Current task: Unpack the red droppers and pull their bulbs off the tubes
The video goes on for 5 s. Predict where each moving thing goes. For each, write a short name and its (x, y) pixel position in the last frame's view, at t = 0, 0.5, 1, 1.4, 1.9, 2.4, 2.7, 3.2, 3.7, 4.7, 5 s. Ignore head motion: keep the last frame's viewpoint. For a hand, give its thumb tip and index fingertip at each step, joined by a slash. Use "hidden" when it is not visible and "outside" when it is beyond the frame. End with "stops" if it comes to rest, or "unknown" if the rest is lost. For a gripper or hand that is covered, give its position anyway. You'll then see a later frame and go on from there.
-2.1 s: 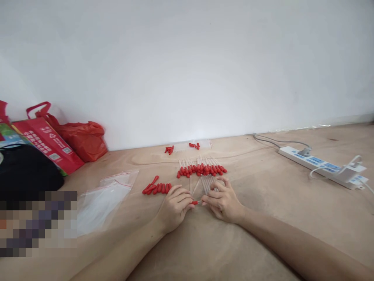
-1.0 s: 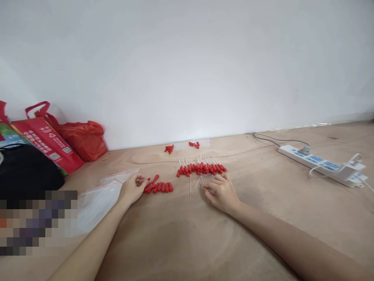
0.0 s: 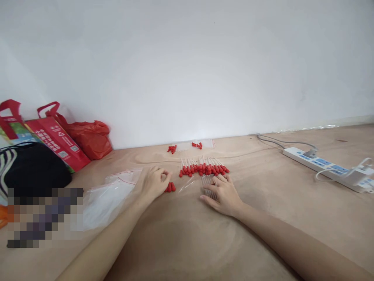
red rubber bulb: (181, 174) (181, 172) (190, 202) (191, 203) (192, 205) (152, 178) (150, 181) hidden hidden hidden hidden
clear glass tube: hidden hidden (201, 199) (202, 201) (201, 204) (226, 177) (222, 186) (219, 188) (219, 188) hidden hidden
red rubber bulb: hidden hidden (181, 174) (181, 174) (181, 174) (181, 174) (181, 174) (181, 174) (179, 172) (193, 199) (193, 203)
left hand: (169, 171)/(167, 175) (182, 165)/(181, 173) (188, 202)/(185, 204) (194, 205)/(195, 199) (191, 204)/(188, 208) (155, 179)/(158, 174) (157, 180)/(153, 179) (157, 177)/(152, 176) (185, 176)/(179, 176) (193, 201)/(194, 199) (196, 204)/(197, 204)
right hand: (202, 197)/(204, 190) (218, 185)/(217, 189) (204, 205)/(200, 191) (203, 203)/(199, 199) (207, 203)/(204, 204) (228, 180)/(224, 179) (225, 183)/(224, 184) (218, 187)/(217, 184) (224, 180)/(223, 179) (207, 199)/(202, 196) (207, 202)/(202, 200)

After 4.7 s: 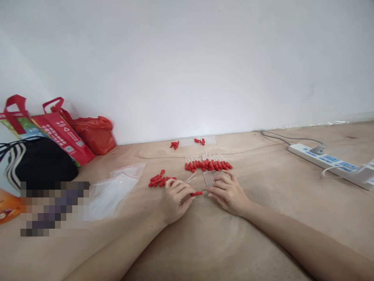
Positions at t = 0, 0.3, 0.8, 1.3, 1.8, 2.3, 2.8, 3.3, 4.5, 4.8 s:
red rubber bulb: (196, 194) (196, 198) (197, 199) (163, 174) hidden hidden hidden hidden hidden hidden
clear glass tube: (207, 192) (207, 196) (207, 197) (229, 175) (225, 182) (224, 183) (224, 183) hidden hidden hidden
red rubber bulb: (187, 168) (187, 168) (187, 168) (187, 168) (187, 168) (187, 168) (186, 164) (192, 189) (198, 199) (189, 192)
clear glass tube: hidden hidden hidden hidden hidden hidden hidden (206, 188) (207, 198) (218, 181)
left hand: (195, 196)/(197, 194) (198, 199)/(200, 198) (195, 199)/(197, 202) (166, 173)/(163, 171) (179, 173)/(175, 173) (195, 169)/(192, 167) (186, 165)/(185, 162) (188, 192)/(192, 188) (196, 199)/(198, 202) (186, 191)/(189, 190)
right hand: (209, 194)/(205, 191) (210, 197)/(205, 195) (213, 197)/(210, 197) (230, 175)/(227, 176) (229, 181)/(222, 177) (228, 178)/(222, 178) (226, 178)/(223, 177) (211, 194)/(206, 182) (211, 197)/(209, 198) (223, 183)/(219, 183)

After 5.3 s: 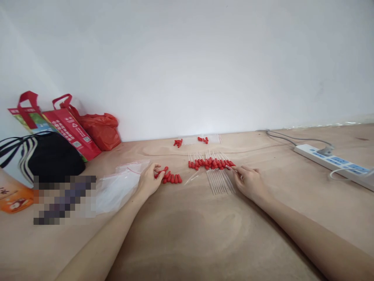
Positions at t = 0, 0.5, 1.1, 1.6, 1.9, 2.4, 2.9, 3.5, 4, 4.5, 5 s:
clear glass tube: (233, 170) (229, 180) (229, 182) hidden hidden hidden hidden hidden hidden hidden hidden
red rubber bulb: (190, 165) (190, 165) (190, 165) (192, 163) (194, 162) (194, 173) (202, 186) (202, 191) (187, 176) (152, 174) hidden
clear glass tube: hidden hidden hidden hidden hidden (202, 162) (212, 184) (211, 191) (230, 172) (230, 179) (230, 180)
clear glass tube: (192, 177) (196, 176) (204, 184) (204, 181) hidden hidden hidden hidden hidden hidden hidden
left hand: (163, 171)/(160, 167) (194, 177)/(192, 178) (204, 179)/(202, 179) (199, 166)/(199, 163) (198, 164)/(197, 164) (192, 177)/(193, 174) (199, 188)/(203, 185) (200, 190)/(202, 194) (183, 176)/(187, 175) (153, 171)/(151, 172) (157, 166)/(156, 168)
right hand: (236, 172)/(230, 170) (231, 177)/(227, 175) (230, 177)/(226, 178) (214, 213)/(211, 180) (209, 202)/(209, 177) (216, 183)/(216, 167) (213, 186)/(210, 184) (214, 190)/(213, 190) (233, 174)/(229, 176) (233, 177)/(229, 175) (234, 174)/(229, 175)

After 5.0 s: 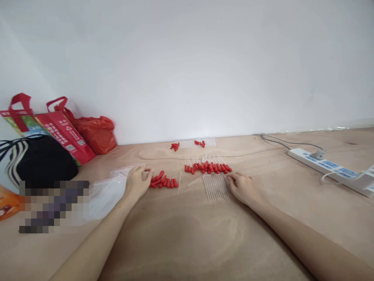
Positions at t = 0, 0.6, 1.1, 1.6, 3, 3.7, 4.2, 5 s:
red rubber bulb: hidden (200, 165) (190, 185) (197, 193) (149, 173) (150, 177) hidden hidden
clear glass tube: hidden hidden (207, 177) (209, 192) (226, 181) (228, 186) (228, 186) hidden
red rubber bulb: hidden hidden hidden hidden (186, 169) (186, 169) (189, 176) (196, 191)
left hand: (153, 171)/(152, 173) (204, 167)/(204, 166) (189, 186)/(192, 184) (196, 196)/(200, 189) (152, 174)/(148, 172) (150, 171)/(149, 172) unknown
right hand: (230, 178)/(226, 179) (234, 174)/(230, 176) (219, 186)/(216, 170) (211, 193)/(208, 192) (227, 182)/(223, 180) (226, 179)/(225, 182) (233, 172)/(230, 176) (213, 195)/(209, 182)

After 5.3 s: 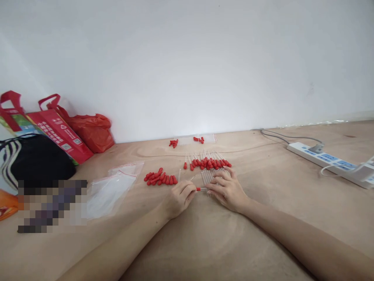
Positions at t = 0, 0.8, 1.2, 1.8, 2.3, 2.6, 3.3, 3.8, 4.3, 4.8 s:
red rubber bulb: (198, 189) (196, 194) (154, 165) (150, 175) hidden hidden hidden hidden hidden hidden
clear glass tube: (206, 188) (205, 193) (226, 173) (222, 182) hidden hidden hidden hidden hidden hidden
red rubber bulb: (185, 166) (185, 166) (185, 166) (185, 166) (185, 166) (184, 165) (185, 180) (193, 182) (202, 187) (186, 178)
clear glass tube: (186, 158) (186, 158) (186, 158) (186, 158) (186, 158) (189, 161) (197, 168) (207, 180) (210, 187) (218, 176)
left hand: (195, 192)/(197, 190) (194, 193)/(196, 196) (154, 168)/(156, 162) (153, 171)/(149, 173) (179, 164)/(175, 167) (186, 162)/(182, 167) (186, 182)/(184, 184) (193, 184)/(194, 182) (200, 188)/(202, 187) (181, 179)/(184, 177)
right hand: (209, 191)/(205, 188) (212, 194)/(210, 193) (226, 174)/(222, 174) (217, 183)/(217, 179) (218, 182)/(217, 176) (223, 176)/(218, 172) (221, 179)/(217, 175) (218, 181)/(214, 171) (214, 187)/(211, 187) (221, 177)/(218, 178)

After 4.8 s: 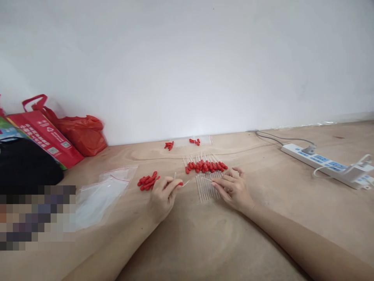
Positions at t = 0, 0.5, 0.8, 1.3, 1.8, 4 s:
red rubber bulb: (180, 184) (143, 171) (142, 178) hidden hidden hidden
left hand: (176, 184)/(179, 182) (143, 173)/(140, 170) (149, 174)/(147, 176) (162, 176)/(161, 177) (190, 184)/(186, 188) (182, 164)/(180, 171)
right hand: (217, 182)/(214, 182) (209, 183)/(205, 183) (194, 191)/(193, 191) (198, 190)/(199, 182) (223, 179)/(221, 180) (219, 179)/(217, 176)

